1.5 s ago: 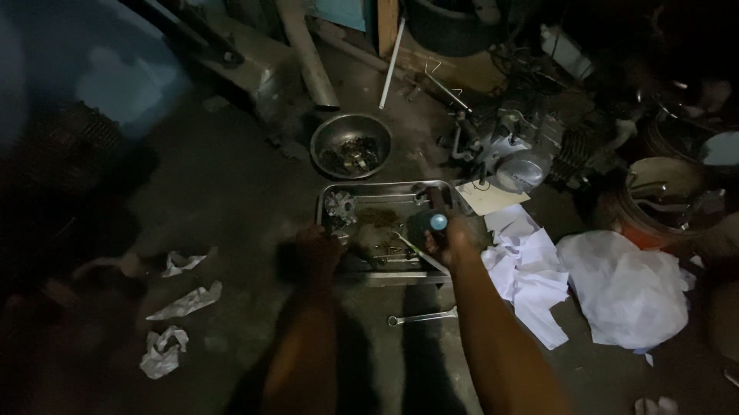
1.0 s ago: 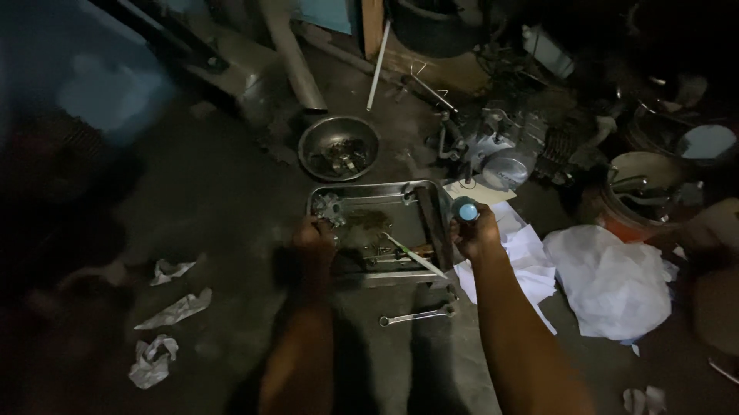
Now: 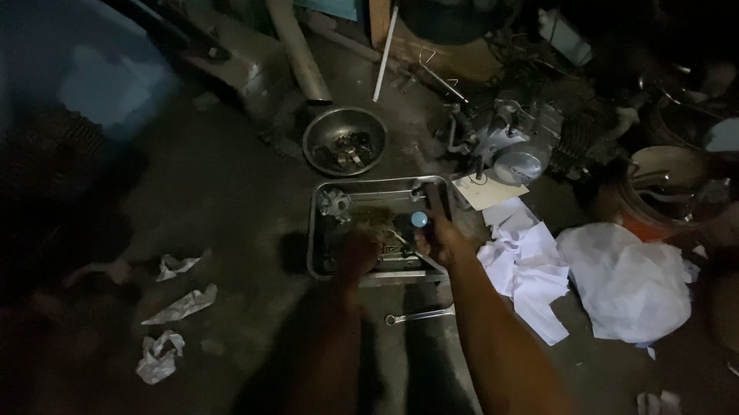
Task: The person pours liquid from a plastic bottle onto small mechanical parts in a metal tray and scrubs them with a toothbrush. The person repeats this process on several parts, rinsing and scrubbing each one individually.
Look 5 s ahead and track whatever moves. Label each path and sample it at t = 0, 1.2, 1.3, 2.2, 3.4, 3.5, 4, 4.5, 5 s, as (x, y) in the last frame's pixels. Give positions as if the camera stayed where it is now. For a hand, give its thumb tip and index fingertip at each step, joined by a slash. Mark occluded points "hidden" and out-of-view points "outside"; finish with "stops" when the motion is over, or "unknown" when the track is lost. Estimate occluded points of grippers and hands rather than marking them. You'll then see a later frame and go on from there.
clear plastic bottle with blue cap: (424, 227) (415, 219) (418, 215) (417, 191) (423, 186) stops
small metal part: hidden (379, 233) (382, 234) (382, 221) stops
left hand: (379, 246)/(370, 244) (382, 239)/(379, 243) (379, 230)/(379, 233) (364, 211)/(372, 210) (379, 212)/(383, 209) (372, 212)/(381, 210) (379, 218)/(383, 213) (376, 211)/(383, 208) (377, 212)/(385, 208)
right hand: (426, 210)/(421, 223) (425, 206)/(418, 219) (425, 203)/(419, 217) (416, 201)/(417, 196) (418, 191)/(430, 183) (422, 193)/(430, 185) (424, 193)/(428, 186) (429, 191)/(428, 185) (431, 192)/(430, 186)

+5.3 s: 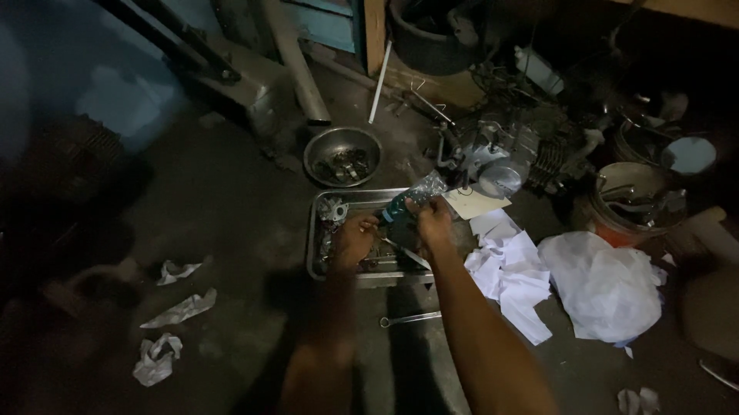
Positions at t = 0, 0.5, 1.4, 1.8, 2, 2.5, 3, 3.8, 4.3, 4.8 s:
right hand: (421, 203)/(422, 196) (417, 204)/(419, 198) (411, 203)/(414, 200) (417, 202)/(417, 199) (405, 202)/(413, 198) (404, 200)/(415, 199) (410, 205)/(410, 201) (405, 202)/(412, 200) (402, 201)/(412, 200) (415, 205)/(415, 198)

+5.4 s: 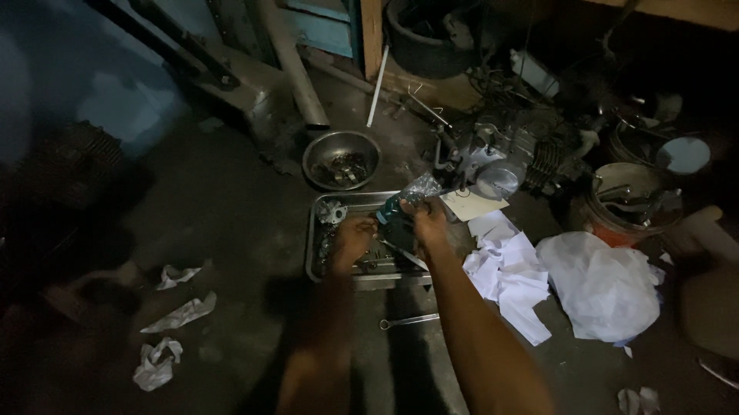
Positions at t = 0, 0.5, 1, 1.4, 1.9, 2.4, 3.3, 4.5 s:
small metal part: (373, 229) (372, 225) (374, 230) (374, 230) (374, 230) (375, 228) (374, 230) (329, 235)
left hand: (373, 223)/(377, 220) (373, 223)/(364, 222) (367, 226)/(374, 215) (365, 232)/(373, 217) (371, 230)/(373, 219) (372, 230)/(377, 219) (369, 232)/(374, 216) (327, 234)/(328, 228)

